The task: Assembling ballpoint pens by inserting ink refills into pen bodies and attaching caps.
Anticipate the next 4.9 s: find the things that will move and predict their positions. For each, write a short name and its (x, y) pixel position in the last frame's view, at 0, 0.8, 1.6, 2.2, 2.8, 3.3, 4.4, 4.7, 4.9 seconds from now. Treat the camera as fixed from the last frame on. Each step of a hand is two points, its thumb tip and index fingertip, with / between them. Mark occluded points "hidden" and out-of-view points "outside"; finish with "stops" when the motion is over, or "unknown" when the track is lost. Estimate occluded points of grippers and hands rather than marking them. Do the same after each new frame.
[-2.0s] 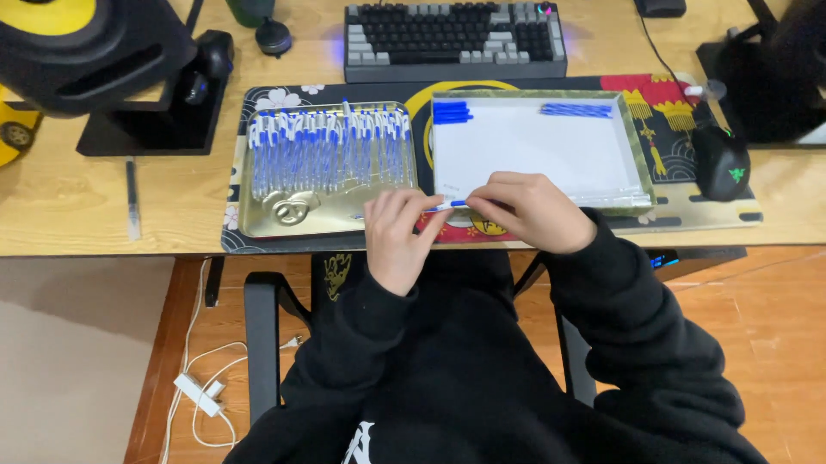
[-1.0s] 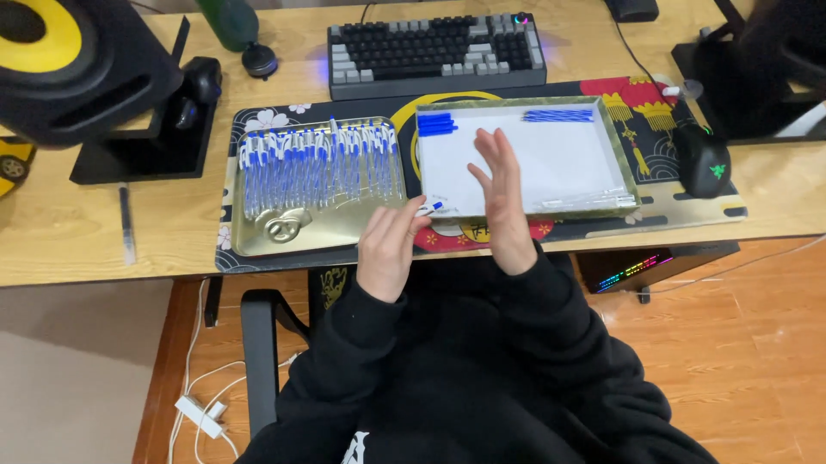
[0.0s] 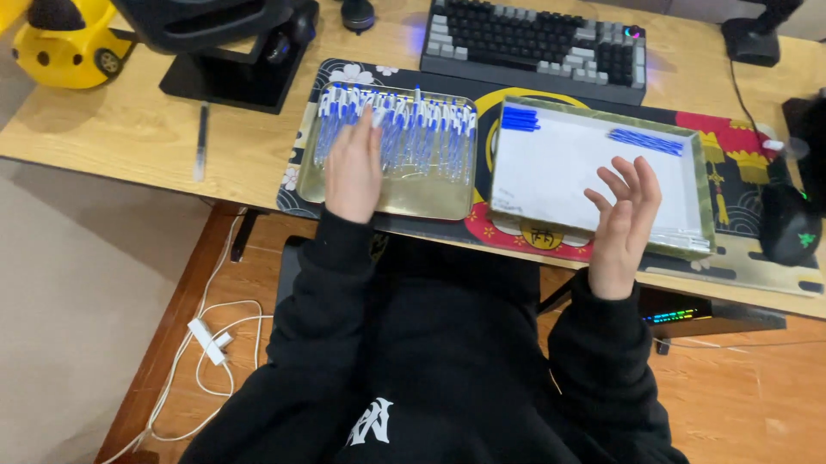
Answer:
clear pen barrel with white clip: hidden hidden (626, 187) (447, 205) (466, 226) (480, 218) (488, 220) (483, 162) (480, 163)
left hand: (375, 131)/(368, 115) (414, 125)/(414, 124) (486, 178)/(489, 176) (446, 167)/(465, 177) (483, 200)/(495, 192) (500, 215)/(512, 205) (514, 217)/(528, 209) (463, 125)/(462, 114) (462, 128)/(461, 117)
right hand: (630, 204)/(645, 160) (600, 214)/(600, 205) (627, 176)/(625, 169) (516, 194)/(509, 178) (509, 188)/(504, 184) (542, 205)/(537, 176) (644, 147)/(641, 146) stops

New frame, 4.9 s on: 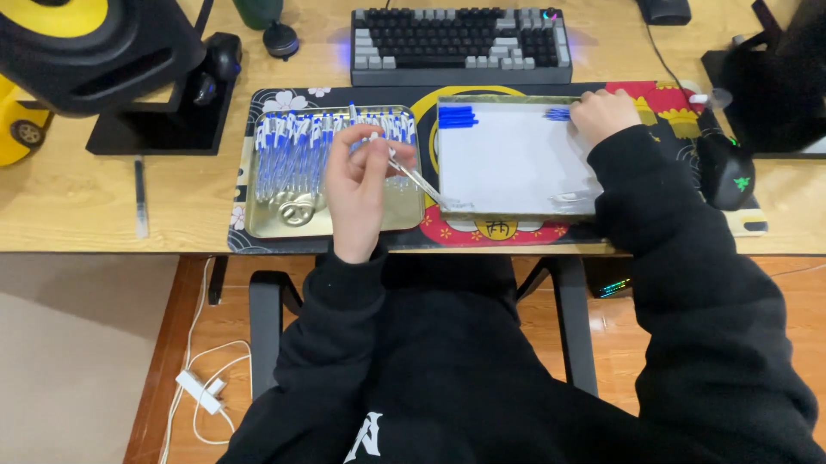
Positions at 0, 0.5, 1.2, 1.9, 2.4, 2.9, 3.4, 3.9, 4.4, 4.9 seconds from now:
clear pen barrel with white clip: (405, 171) (387, 211) (443, 224) (430, 222) (393, 211) (399, 210) (426, 221) (443, 233) (438, 228) (432, 231)
thin blue ink refill: hidden (554, 124) (539, 193) (482, 200) hidden hidden hidden hidden hidden hidden
left hand: (379, 142)/(378, 131) (384, 177)/(389, 167) (468, 220)/(473, 210) (451, 217)/(457, 203) (414, 204)/(421, 189) (418, 205)/(422, 190) (452, 219)/(459, 204) (466, 230)/(472, 207) (457, 227)/(458, 205) (459, 225)/(465, 205)
right hand: (578, 125)/(579, 120) (561, 142)/(569, 133) (531, 193)/(527, 186) (472, 203)/(474, 195) (454, 128)/(458, 124) (455, 139)/(461, 126) (473, 210)/(466, 202) (493, 205)/(493, 195) (479, 210)/(481, 203) (480, 213)/(480, 207)

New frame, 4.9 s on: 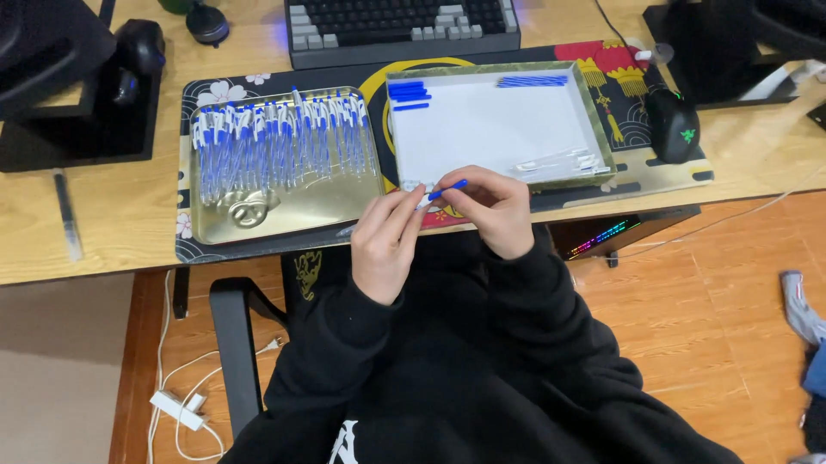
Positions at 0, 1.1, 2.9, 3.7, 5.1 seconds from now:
clear pen barrel with white clip: (394, 214) (381, 210) (212, 138) hidden hidden
blue pen plunger cap: (448, 189) (424, 193) hidden hidden hidden
left hand: (421, 205)/(425, 183) (413, 205)/(415, 184) (221, 127)/(216, 123) (297, 121)/(297, 119) (402, 214)/(389, 236)
right hand: (441, 191)/(440, 184) (427, 197)/(430, 193) (655, 118)/(674, 107) (655, 119)/(689, 91) (641, 96)/(640, 90)

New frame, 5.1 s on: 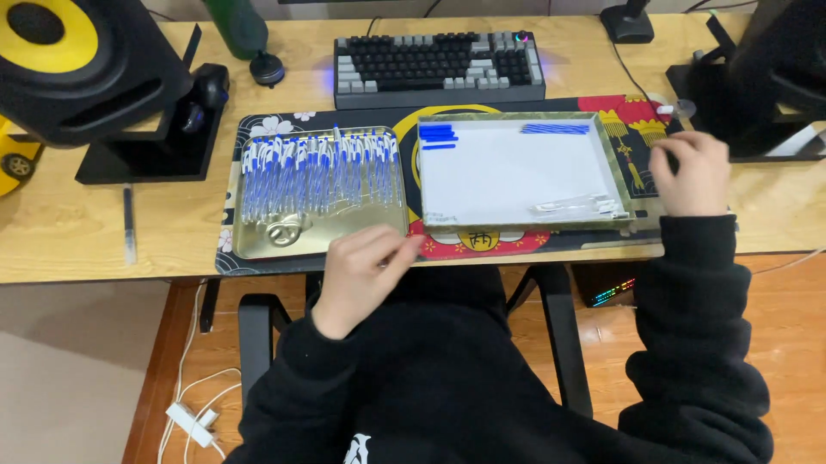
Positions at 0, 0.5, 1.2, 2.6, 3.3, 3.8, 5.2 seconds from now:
clear pen barrel with white clip: hidden (558, 200) (542, 195) (393, 235) (417, 246) (407, 229) (407, 236)
left hand: (422, 244)/(409, 264) (387, 241)/(388, 263) (418, 241)/(422, 251) (407, 233)/(408, 212) (439, 247)/(439, 228) (430, 230)/(426, 218) (434, 233)/(428, 224)
right hand: (658, 150)/(657, 144) (540, 204)/(538, 197) (524, 198)/(518, 193) (436, 206)/(429, 197) (440, 235)/(442, 226) (496, 173)/(495, 166) (520, 183)/(515, 175)

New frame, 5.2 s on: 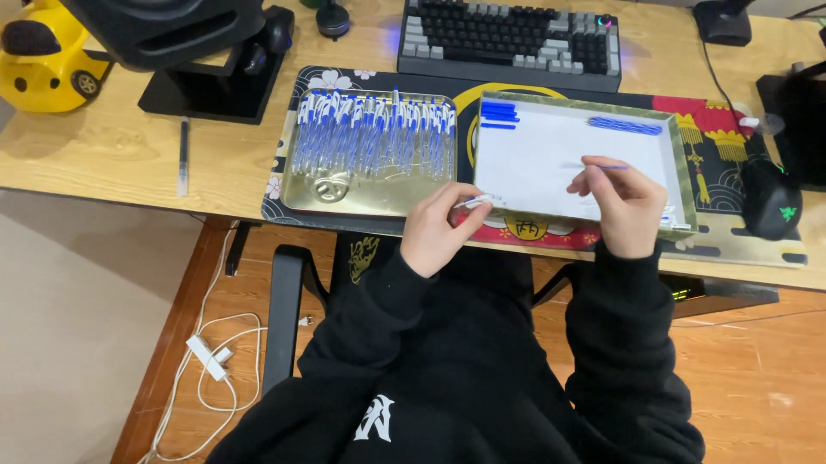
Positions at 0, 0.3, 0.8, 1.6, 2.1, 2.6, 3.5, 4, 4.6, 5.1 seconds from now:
clear pen barrel with white clip: (458, 206) (467, 202) (439, 197) (445, 195) (466, 205) (458, 205) (458, 203) (460, 208) (472, 207) (464, 207)
thin blue ink refill: (596, 166) (554, 177) (439, 197) (444, 197) hidden hidden hidden hidden hidden hidden
blue pen plunger cap: (497, 126) (497, 126) (497, 126) (506, 151) (514, 202) (509, 196) (500, 195) (492, 203) (512, 208) (509, 205)
left hand: (487, 208)/(483, 197) (487, 207)/(481, 195) (468, 193)/(463, 183) (469, 193)/(463, 180) (485, 209)/(485, 194) (482, 207)/(480, 192) (478, 204)/(478, 193) (481, 210)/(480, 197) (478, 213)/(488, 198) (481, 216)/(479, 200)
right hand: (587, 169)/(583, 160) (562, 171)/(549, 167) (516, 144)/(512, 136) (518, 162)/(511, 150) (519, 201)/(512, 193) (517, 196)/(513, 191) (513, 197)/(508, 191) (499, 206)/(497, 201) (521, 206)/(541, 145) (568, 208)/(592, 128)

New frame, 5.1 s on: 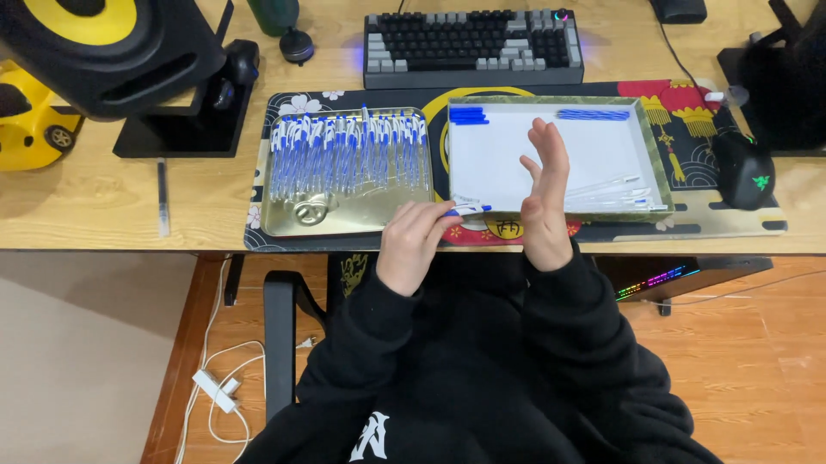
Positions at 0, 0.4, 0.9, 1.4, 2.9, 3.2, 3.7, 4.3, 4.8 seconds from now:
clear pen barrel with white clip: (441, 215) (440, 218) (447, 217) (321, 145) hidden hidden hidden hidden hidden
clear pen barrel with white clip: hidden hidden hidden hidden hidden hidden hidden (548, 161) (409, 182)
left hand: (459, 222)/(456, 206) (464, 222)/(454, 205) (470, 223)/(458, 209) (334, 145)/(325, 135) (395, 166)/(397, 165) (397, 178)/(398, 176) (394, 178)/(395, 175) (443, 193)/(440, 177) (403, 204)/(402, 181)
right hand: (536, 208)/(551, 126) (543, 211)/(555, 129) (541, 219)/(551, 138) (616, 158)/(633, 131) (646, 134)/(642, 126) (592, 138)/(598, 127) (600, 137)/(604, 133) (565, 174)/(562, 165) (506, 143)/(502, 142)

